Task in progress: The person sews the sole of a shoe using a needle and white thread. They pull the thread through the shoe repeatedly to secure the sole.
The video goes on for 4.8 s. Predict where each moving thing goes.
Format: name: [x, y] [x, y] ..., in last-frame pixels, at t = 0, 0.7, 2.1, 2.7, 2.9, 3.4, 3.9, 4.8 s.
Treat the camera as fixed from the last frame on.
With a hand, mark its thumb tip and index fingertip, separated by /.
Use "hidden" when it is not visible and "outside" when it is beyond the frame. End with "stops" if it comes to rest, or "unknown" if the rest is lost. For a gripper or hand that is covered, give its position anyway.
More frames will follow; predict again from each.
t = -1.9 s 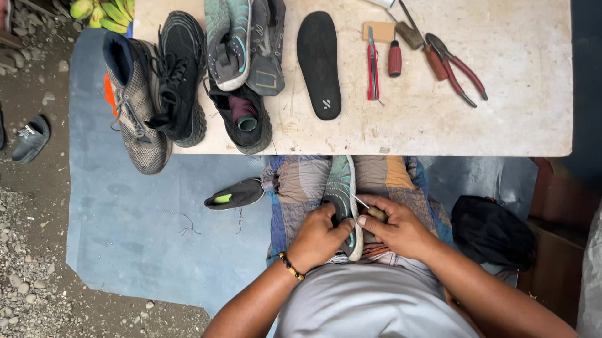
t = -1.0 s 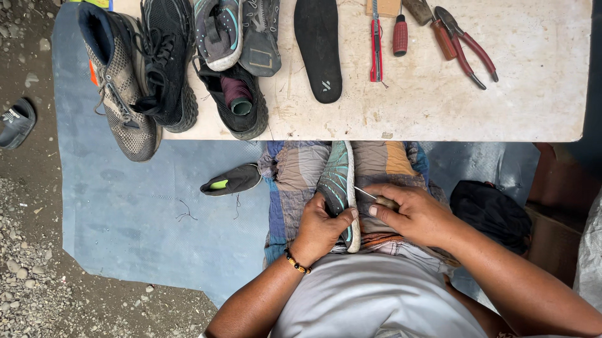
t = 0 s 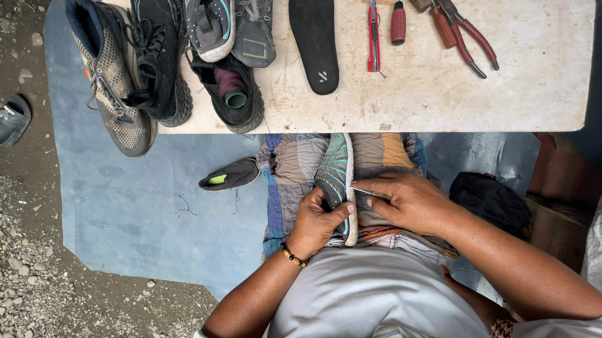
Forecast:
teal and grey shoe with white sole: [338, 186] [342, 187] [349, 191] [352, 188] [352, 189] [351, 178] [351, 215] [351, 215]
wooden-handled stitching awl: [378, 195] hidden hidden [394, 179] stops
spool of white thread: outside outside outside outside outside outside outside [346, 319]
left hand: [352, 202]/[344, 191] [356, 206]/[348, 194] [355, 204]/[350, 195] [350, 204]/[345, 197] [334, 188]/[334, 192] [331, 186]/[331, 190] [327, 174]/[329, 173] [344, 201]/[339, 152]
right hand: [368, 195]/[350, 181] [366, 193]/[356, 189] [366, 198]/[370, 192] [374, 132]/[369, 121] [385, 20]/[381, 12] outside [431, 8]/outside [368, 196]/[347, 185]

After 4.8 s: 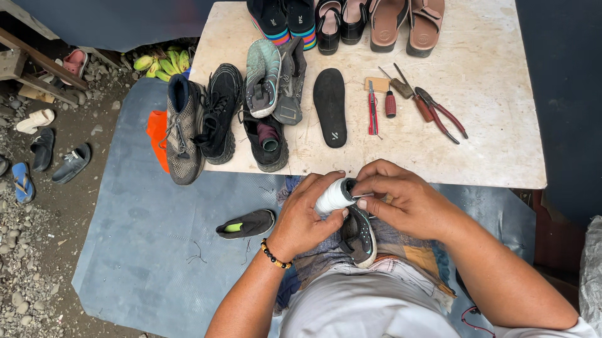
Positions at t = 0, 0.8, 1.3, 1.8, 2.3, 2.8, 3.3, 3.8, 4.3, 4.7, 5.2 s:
spool of white thread: [336, 195] [332, 206] [291, 196] [221, 195] [228, 189] [278, 198] [166, 193] [215, 104] [239, 139] stops
left hand: [345, 209]/[342, 171] [339, 218]/[342, 182] [280, 190]/[304, 175] [200, 192]/[215, 175] [211, 181]/[229, 167] [253, 190]/[274, 172] [144, 192]/[160, 178] [221, 108]/[203, 101] [232, 160]/[232, 156] [249, 177]/[244, 171] [245, 168]/[243, 168]
right hand: [362, 200]/[347, 192] [351, 194]/[352, 195] [346, 228]/[347, 230] [383, 207]/[378, 207] [363, 224]/[362, 233] [323, 221]/[312, 199] [414, 203]/[429, 218] [329, 258]/[352, 261] [332, 254]/[357, 258] [326, 260]/[350, 263] [329, 258]/[349, 262]

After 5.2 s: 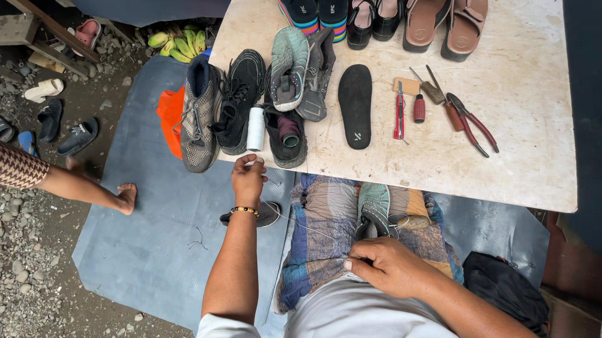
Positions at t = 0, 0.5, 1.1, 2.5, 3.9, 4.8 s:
teal and grey shoe with white sole: [373, 216] [373, 216] [373, 216] [373, 216] [369, 228] [375, 225]
wooden-handled stitching awl: [413, 223] [413, 223] [413, 223] [413, 223] hidden [399, 223]
left hand: [260, 160]/[257, 159] [304, 189]/[304, 182] [348, 234]/[354, 227] [371, 206]/[373, 203] [355, 234]/[359, 235] [387, 250]/[370, 224]
right hand: [345, 263]/[366, 269] [342, 264]/[356, 269] [446, 197]/[437, 186] [424, 209]/[417, 200] [383, 233]/[383, 227] [392, 223]/[394, 225]

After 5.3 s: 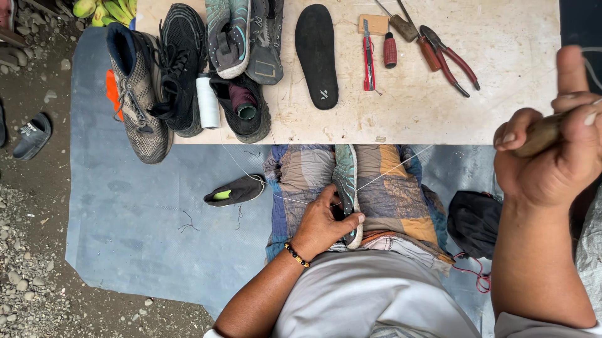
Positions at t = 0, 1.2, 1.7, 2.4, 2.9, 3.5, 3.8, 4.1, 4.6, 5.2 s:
wooden-handled stitching awl: [540, 135] [389, 196] [407, 203] [383, 196] [380, 198] [376, 201] [372, 200] [372, 199] [363, 202] [362, 200]
left hand: [360, 218]/[342, 188] [345, 199]/[333, 183] [342, 202]/[328, 198] [354, 217]/[356, 209] [352, 213]/[353, 200] [349, 212]/[348, 201] [345, 206]/[344, 196] [346, 208]/[344, 195] [348, 213]/[347, 205] [348, 212]/[347, 202]
right hand: [573, 110]/[553, 109] [378, 201]/[370, 183] [405, 213]/[406, 183] [378, 201]/[368, 190] [366, 205]/[357, 189] [368, 202]/[355, 191] [365, 202]/[351, 191] [365, 199]/[347, 189] [365, 201]/[354, 200] [364, 201]/[354, 199]

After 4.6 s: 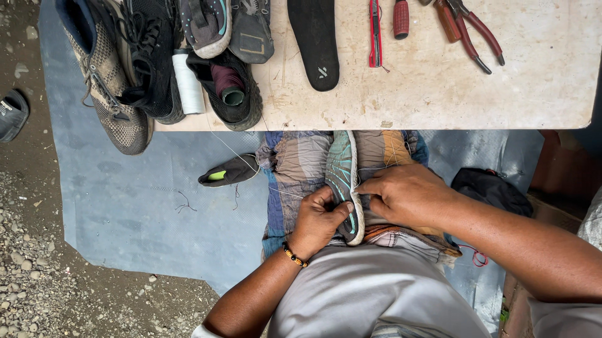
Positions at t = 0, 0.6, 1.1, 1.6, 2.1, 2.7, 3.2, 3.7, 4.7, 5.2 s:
wooden-handled stitching awl: [367, 196] [366, 193] [372, 191] [361, 194] [366, 195] [366, 191] [379, 181] [396, 189] [376, 184] [395, 190]
left hand: [350, 206]/[349, 197] [351, 206]/[350, 195] [339, 203]/[342, 193] [351, 195]/[348, 194] [342, 204]/[341, 197] [337, 202]/[343, 195] [341, 206]/[344, 198] [359, 215]/[339, 179] stops
right hand: [369, 198]/[357, 195] [369, 196]/[357, 193] [371, 192]/[352, 189] [368, 196]/[357, 197] [367, 194]/[364, 197] [365, 193]/[362, 189] [364, 192]/[386, 182] [384, 188]/[382, 191] [377, 187]/[371, 180] [396, 197]/[385, 197]

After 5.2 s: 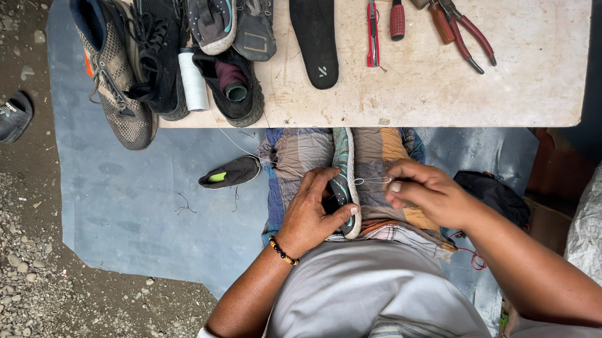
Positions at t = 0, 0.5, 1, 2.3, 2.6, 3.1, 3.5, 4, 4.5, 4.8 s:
wooden-handled stitching awl: [391, 183] [385, 185] [379, 188] [444, 216] [388, 181] [467, 145] [408, 198] [365, 184] [364, 186] [415, 164]
left hand: [356, 209]/[339, 169] [349, 187]/[356, 170] [361, 202]/[347, 165] [356, 205]/[349, 170] [357, 204]/[353, 169] [360, 206]/[352, 170] [354, 209]/[338, 173] [324, 190]/[316, 189] [303, 184]/[288, 196] [348, 200]/[332, 198]
right hand: [392, 189]/[382, 190] [594, 204]/[582, 213] [377, 192]/[374, 182] [420, 228]/[414, 217] [372, 193]/[395, 195] [455, 138]/[460, 115] [387, 184]/[364, 177] [343, 196]/[367, 190] [350, 192]/[371, 193] [393, 168]/[396, 152]

